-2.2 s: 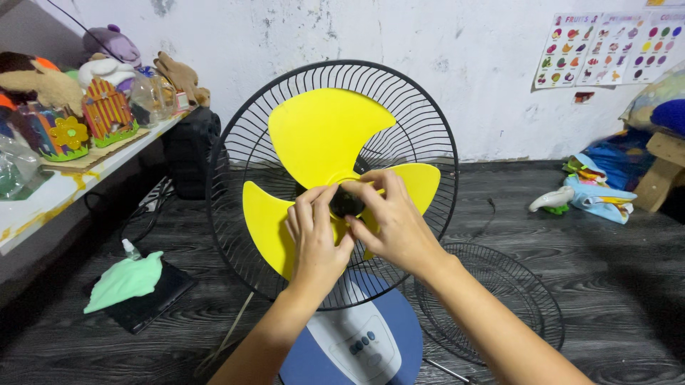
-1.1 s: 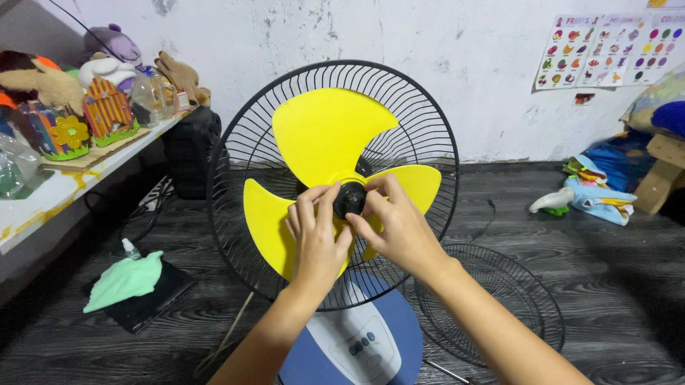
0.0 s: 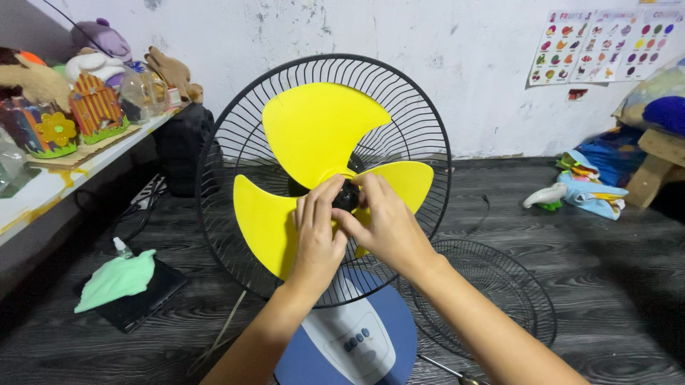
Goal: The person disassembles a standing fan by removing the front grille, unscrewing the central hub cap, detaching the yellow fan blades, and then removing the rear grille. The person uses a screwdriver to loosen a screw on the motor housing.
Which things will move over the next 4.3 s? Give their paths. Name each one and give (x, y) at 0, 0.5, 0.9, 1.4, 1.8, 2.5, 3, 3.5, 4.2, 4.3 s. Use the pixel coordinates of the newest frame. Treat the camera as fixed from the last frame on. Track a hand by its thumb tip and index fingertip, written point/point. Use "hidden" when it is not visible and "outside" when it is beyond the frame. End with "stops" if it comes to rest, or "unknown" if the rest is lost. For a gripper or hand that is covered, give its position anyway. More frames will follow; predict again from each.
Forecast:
black round hub cap: (345, 196) (349, 197) (398, 222) (469, 301) (469, 311) (458, 324) stops
left hand: (345, 222)/(342, 182) (347, 225)/(334, 177) (372, 232)/(379, 209) (436, 300)/(446, 286) (441, 314)/(442, 286) (439, 297)/(426, 254) (391, 233)/(387, 194) (335, 218)/(333, 187) (339, 215)/(326, 172) (333, 215)/(327, 175)
right hand: (338, 214)/(357, 188) (349, 201)/(372, 207) (401, 227)/(393, 204) (476, 304)/(467, 290) (481, 320)/(470, 308) (453, 304)/(442, 288) (405, 227)/(403, 218) (340, 222)/(355, 171) (339, 208)/(356, 182) (339, 208)/(358, 184)

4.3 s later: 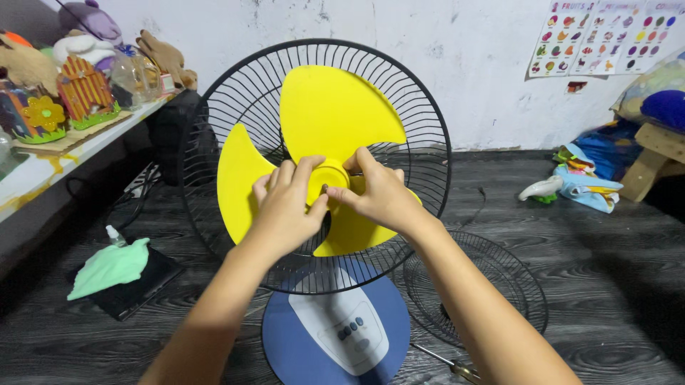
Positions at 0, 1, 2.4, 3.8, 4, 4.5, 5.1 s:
yellow three-blade fan propeller: (325, 185) (326, 194) (344, 201) (487, 307) (492, 306) (487, 266) (478, 287)
left hand: (325, 201)/(319, 161) (322, 206)/(316, 173) (350, 221)/(342, 172) (494, 297)/(501, 274) (481, 297)/(485, 267) (446, 296)/(440, 291) (424, 292)/(408, 283)
right hand: (331, 194)/(351, 171) (328, 202)/(344, 169) (336, 208)/(357, 179) (554, 238)/(552, 250) (560, 252)/(558, 264) (561, 286)/(554, 290) (499, 333)/(491, 333)

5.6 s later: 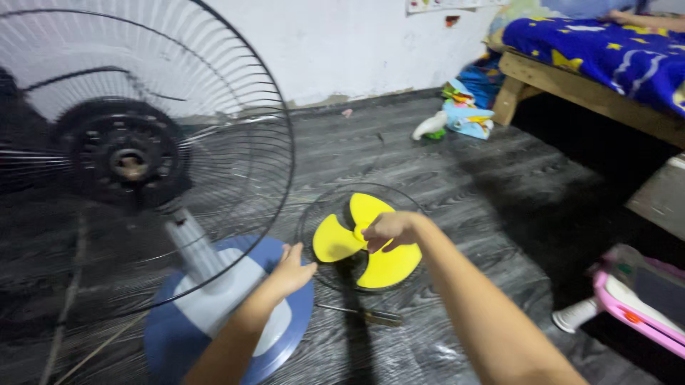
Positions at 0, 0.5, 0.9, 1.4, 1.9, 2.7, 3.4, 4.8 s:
black plastic grille lock nut: (128, 164) (128, 164) (121, 165) (131, 164) (137, 164) (111, 169) (132, 168) (131, 163)
left hand: (315, 264)/(301, 244) (230, 230)/(245, 222) (87, 195)/(77, 168) (99, 217)/(72, 164) (133, 227)/(72, 170) (119, 221)/(62, 166) (94, 207)/(86, 165) (109, 210)/(91, 150)
right hand: (363, 233)/(366, 243) (224, 183)/(231, 164) (89, 184)/(115, 124) (88, 170)/(136, 140) (91, 165)/(135, 138) (136, 189)/(73, 159) (87, 179)/(141, 141) (129, 191)/(120, 138)

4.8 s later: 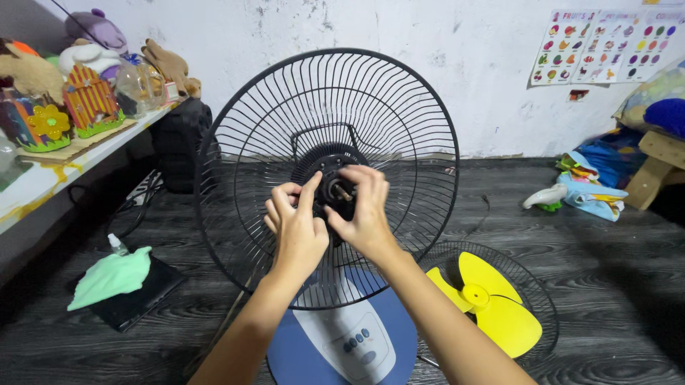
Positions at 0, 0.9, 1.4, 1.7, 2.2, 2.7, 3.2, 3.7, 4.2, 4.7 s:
left hand: (314, 223)/(318, 176) (312, 219)/(317, 192) (308, 213)/(310, 184) (312, 212)/(316, 174) (314, 222)/(324, 177) (307, 220)/(319, 197) (311, 221)/(317, 196) (315, 224)/(319, 180) (314, 219)/(315, 188) (320, 227)/(319, 200)
right hand: (333, 211)/(346, 171) (336, 208)/(355, 164) (307, 193)/(350, 175) (314, 196)/(342, 169) (341, 210)/(337, 166) (340, 206)/(350, 169) (324, 206)/(348, 170) (337, 211)/(330, 173) (327, 205)/(350, 172) (326, 209)/(351, 165)

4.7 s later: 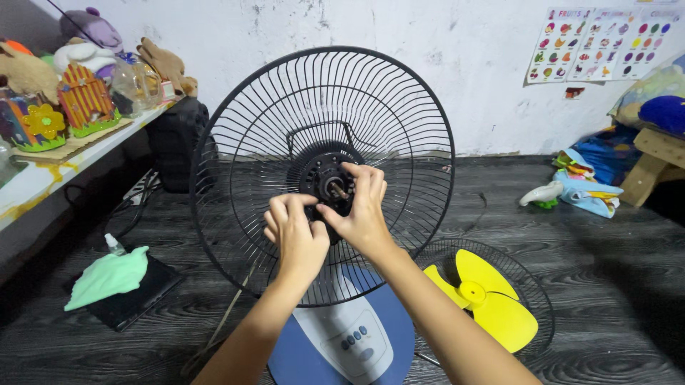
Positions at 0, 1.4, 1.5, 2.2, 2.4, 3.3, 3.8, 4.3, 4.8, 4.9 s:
left hand: (316, 226)/(315, 198) (316, 217)/(320, 175) (316, 217)/(320, 173) (316, 216)/(315, 186) (316, 218)/(314, 187) (315, 209)/(314, 187) (313, 216)/(308, 180) (314, 216)/(311, 186) (310, 211)/(316, 196) (309, 213)/(315, 193)
right hand: (322, 208)/(347, 163) (314, 199)/(341, 166) (323, 204)/(336, 168) (313, 208)/(350, 171) (321, 201)/(344, 167) (310, 200)/(350, 174) (329, 207)/(326, 168) (334, 204)/(343, 165) (312, 202)/(342, 162) (314, 198)/(343, 165)

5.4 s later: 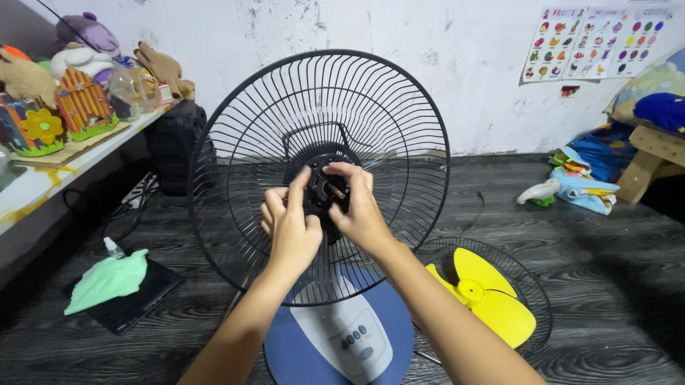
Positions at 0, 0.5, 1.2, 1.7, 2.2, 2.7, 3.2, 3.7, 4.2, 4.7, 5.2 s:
left hand: (311, 220)/(306, 173) (310, 219)/(312, 199) (312, 218)/(313, 175) (311, 211)/(312, 188) (313, 217)/(308, 179) (315, 218)/(309, 180) (315, 221)/(312, 178) (317, 214)/(310, 186) (318, 209)/(311, 184) (316, 219)/(311, 184) (310, 215)/(310, 195)
right hand: (332, 208)/(332, 166) (336, 204)/(339, 167) (332, 208)/(334, 165) (307, 200)/(348, 172) (317, 207)/(330, 172) (318, 208)/(346, 167) (337, 207)/(335, 169) (347, 194)/(351, 169) (313, 202)/(336, 166) (334, 206)/(344, 164) (304, 203)/(344, 168)

